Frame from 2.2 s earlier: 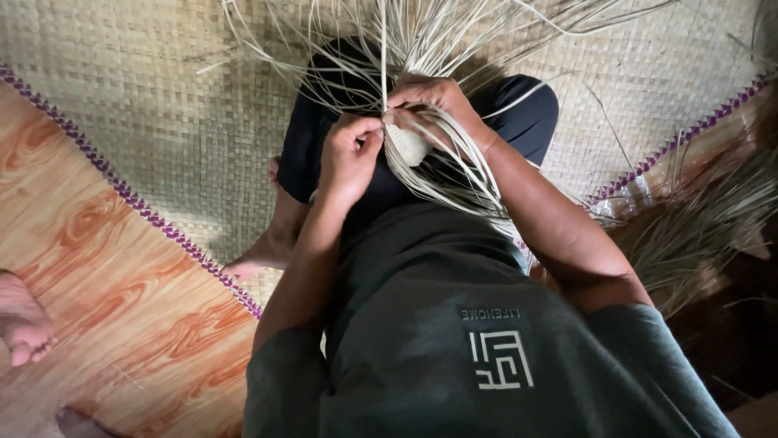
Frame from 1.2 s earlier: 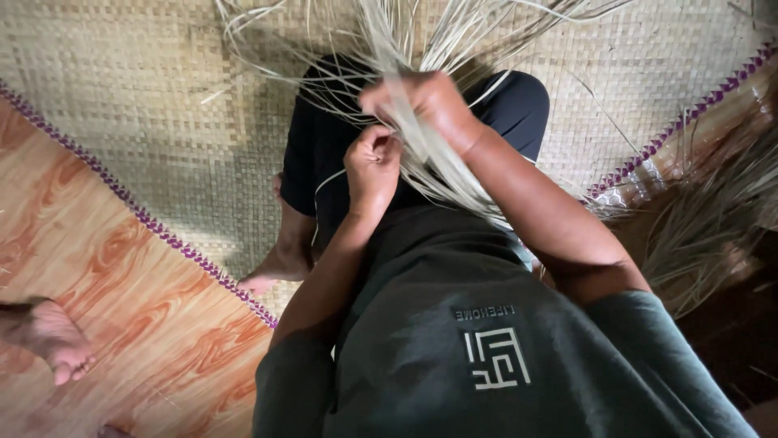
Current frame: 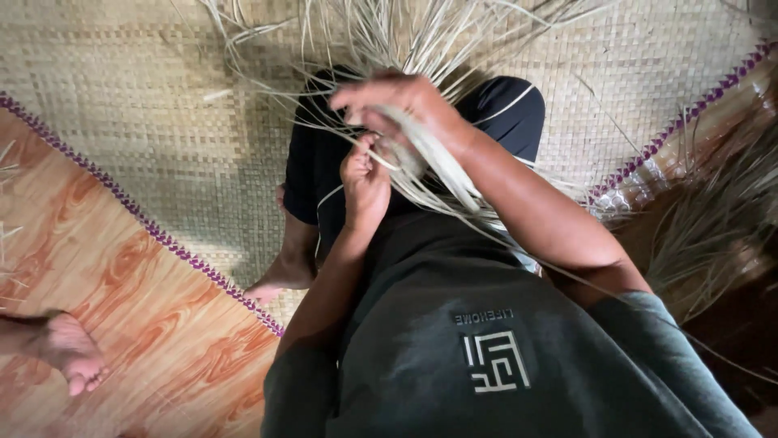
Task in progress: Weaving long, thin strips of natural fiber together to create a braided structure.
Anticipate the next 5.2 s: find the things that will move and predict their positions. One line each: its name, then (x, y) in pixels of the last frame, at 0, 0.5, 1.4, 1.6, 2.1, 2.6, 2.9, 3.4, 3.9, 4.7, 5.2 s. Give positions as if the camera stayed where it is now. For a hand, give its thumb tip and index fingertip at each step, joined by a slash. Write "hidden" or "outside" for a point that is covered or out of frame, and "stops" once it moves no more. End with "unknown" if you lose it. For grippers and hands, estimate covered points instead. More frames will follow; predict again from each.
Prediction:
woven straw piece with long loose strips: (407, 134) (411, 129) (417, 128) (422, 133) (417, 129) (412, 134) (411, 126) (401, 139) (402, 126) (436, 118) (426, 123)
left hand: (386, 139)/(391, 143) (382, 144)/(382, 147) (389, 137)/(390, 146) (396, 149)/(399, 148) (390, 140)/(389, 144) (387, 143)/(383, 144) (390, 134)/(383, 139) (268, 89)/(275, 91) (284, 133)/(287, 133) (414, 165)/(410, 130) (404, 46)/(410, 15)
right hand: (359, 120)/(341, 101) (392, 175)/(395, 170) (400, 163)/(400, 162) (381, 134)/(389, 132) (407, 162)/(414, 165) (380, 128)/(379, 118) (409, 162)/(398, 144) (524, 221)/(489, 203) (731, 169)/(746, 166) (464, 171)/(466, 144) (423, 186)/(412, 165)

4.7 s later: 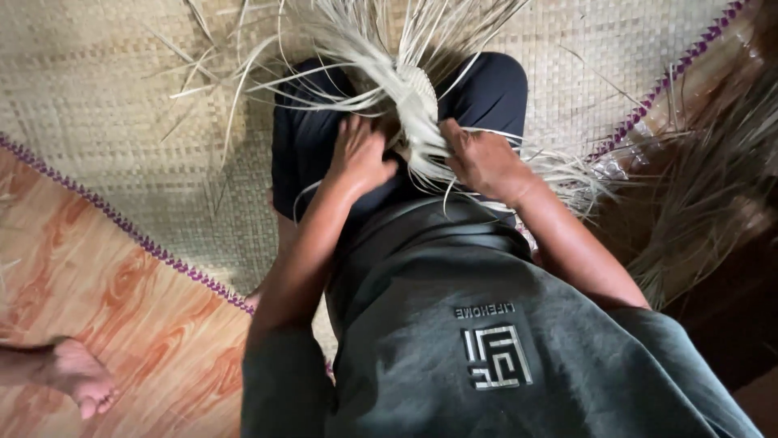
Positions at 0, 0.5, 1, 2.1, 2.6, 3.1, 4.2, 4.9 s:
woven straw piece with long loose strips: (417, 116) (407, 122) (400, 124) (396, 120) (406, 114) (412, 120) (390, 135) (391, 144)
left hand: (399, 165)/(392, 131) (377, 48)/(379, 16) (378, 149)/(347, 127) (391, 129)/(387, 119) (391, 139)/(389, 134) (394, 134)/(394, 131) (365, 144)/(367, 142) (371, 145)/(376, 141)
right hand: (449, 167)/(449, 139) (409, 185)/(396, 166) (410, 189)/(407, 178) (394, 126)/(384, 113) (361, 158)/(346, 144) (260, 340)/(247, 326) (378, 147)/(366, 139) (370, 130)/(364, 124)

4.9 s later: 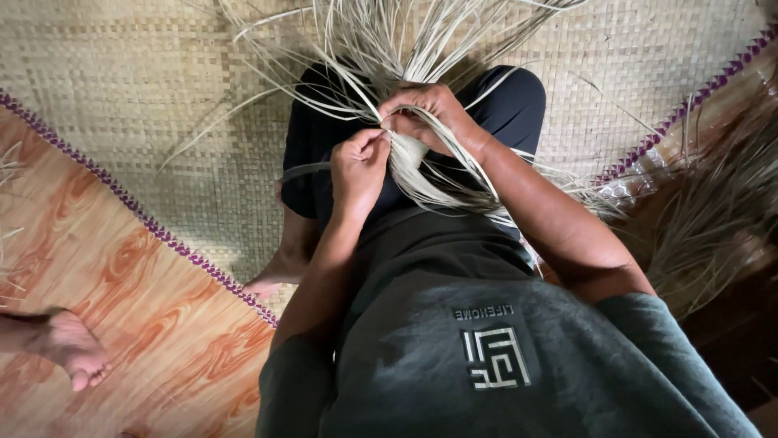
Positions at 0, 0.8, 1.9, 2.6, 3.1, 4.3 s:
woven straw piece with long loose strips: (405, 140) (401, 140) (407, 122) (406, 123) (406, 126) (418, 132)
left hand: (385, 140)/(390, 136) (379, 143)/(381, 135) (382, 139)/(383, 132) (387, 140)/(387, 142) (388, 144)/(379, 132) (403, 140)/(397, 133)
right hand: (385, 124)/(380, 118) (380, 118)/(376, 119) (396, 138)/(385, 132) (389, 139)/(386, 138) (397, 139)/(388, 133) (398, 132)/(397, 120)

